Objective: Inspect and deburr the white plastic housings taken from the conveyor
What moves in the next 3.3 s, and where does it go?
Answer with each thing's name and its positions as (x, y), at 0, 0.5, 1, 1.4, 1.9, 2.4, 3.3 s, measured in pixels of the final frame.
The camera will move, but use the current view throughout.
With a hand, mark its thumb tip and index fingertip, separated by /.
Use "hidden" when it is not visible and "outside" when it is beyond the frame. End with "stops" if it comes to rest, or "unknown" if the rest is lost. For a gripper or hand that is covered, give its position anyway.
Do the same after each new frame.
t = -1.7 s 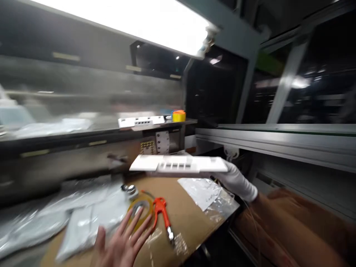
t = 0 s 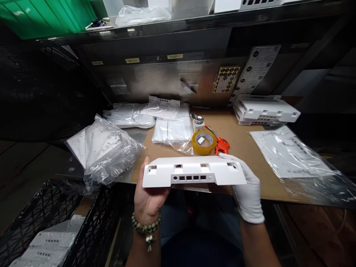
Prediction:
white plastic housing: (194, 171) (199, 169) (164, 165) (156, 165) (156, 160) (163, 161) (172, 161)
left hand: (148, 161)/(160, 157) (153, 163)/(160, 158) (129, 177)/(135, 158) (127, 171)/(130, 158) (128, 174)/(132, 156) (142, 176)/(141, 155) (141, 172)/(145, 155)
right hand: (223, 167)/(224, 156) (226, 164)/(227, 153) (201, 143)/(202, 143) (202, 116)/(202, 115) (200, 117)/(201, 119) (168, 174)/(164, 171) (212, 151)/(215, 149)

